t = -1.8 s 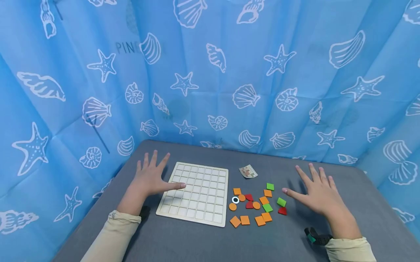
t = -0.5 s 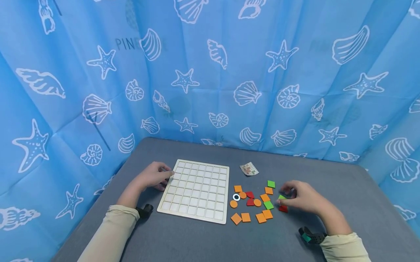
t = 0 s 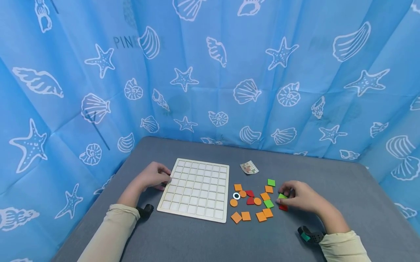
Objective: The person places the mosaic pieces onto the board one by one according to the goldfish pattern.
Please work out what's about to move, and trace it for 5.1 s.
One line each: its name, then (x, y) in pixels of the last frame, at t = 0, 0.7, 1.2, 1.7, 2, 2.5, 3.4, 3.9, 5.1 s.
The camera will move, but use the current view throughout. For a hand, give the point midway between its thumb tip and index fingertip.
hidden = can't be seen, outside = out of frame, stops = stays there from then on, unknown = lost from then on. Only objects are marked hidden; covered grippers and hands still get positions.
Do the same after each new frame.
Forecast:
green square tile: (282, 196) (282, 197) (283, 195) (269, 185) (249, 178) (225, 179) (222, 181) stops
right hand: (282, 198) (284, 198) (284, 197) (271, 187) (250, 180) (226, 180) (223, 181) (225, 181) (267, 175)

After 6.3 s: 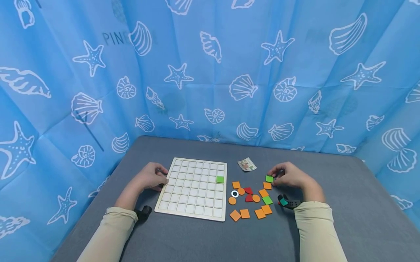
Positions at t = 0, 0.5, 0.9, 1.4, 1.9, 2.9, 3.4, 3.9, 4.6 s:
green square tile: (269, 179) (270, 178) (267, 170) (236, 166) (216, 173) (212, 178) stops
right hand: (274, 180) (274, 179) (272, 171) (241, 168) (219, 174) (216, 179) (230, 179) (262, 196) (267, 199)

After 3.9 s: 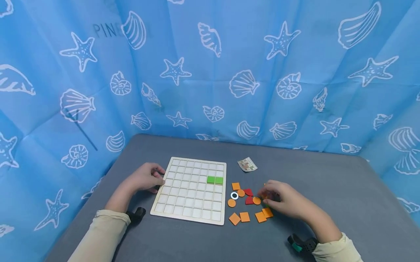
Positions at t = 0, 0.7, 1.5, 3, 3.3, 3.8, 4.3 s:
green square tile: hidden (267, 201) (269, 201) (255, 186) (233, 175) (214, 170) (212, 172)
right hand: (263, 199) (269, 203) (272, 203) (259, 190) (237, 179) (217, 171) (215, 172)

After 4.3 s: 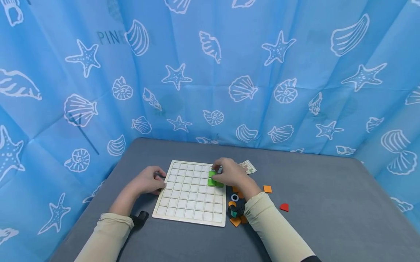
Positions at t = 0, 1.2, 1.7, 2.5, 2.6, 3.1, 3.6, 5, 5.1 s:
orange square tile: (268, 189) (268, 189) (268, 189) (268, 189) (268, 189) (268, 190) (267, 190) (205, 186) (204, 187)
right hand: (216, 174) (243, 174) (267, 191) (272, 191) (272, 190) (272, 191) (271, 191) (208, 188) (206, 189)

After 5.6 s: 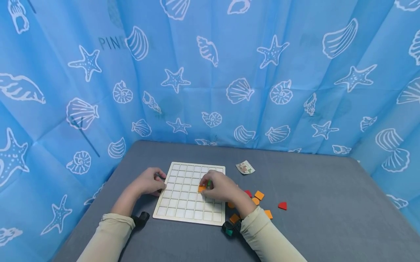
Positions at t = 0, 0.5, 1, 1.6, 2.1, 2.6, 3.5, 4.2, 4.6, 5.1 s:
orange square tile: (259, 195) (259, 195) (259, 195) (259, 195) (259, 195) (259, 195) (260, 194) (256, 188) (228, 185) (203, 193)
right hand: (205, 189) (205, 190) (220, 182) (259, 194) (261, 196) (262, 196) (264, 195) (259, 191) (232, 187) (207, 193)

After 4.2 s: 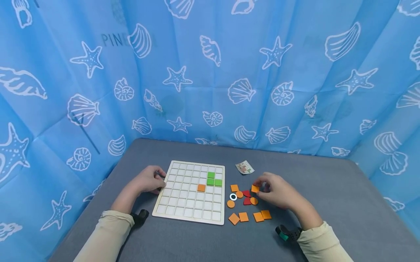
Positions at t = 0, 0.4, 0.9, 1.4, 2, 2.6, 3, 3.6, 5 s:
orange square tile: (255, 188) (228, 185) (203, 192) (200, 195) stops
right hand: (259, 191) (232, 186) (207, 192) (204, 196) (204, 196) (211, 188) (234, 183) (236, 187) (236, 188)

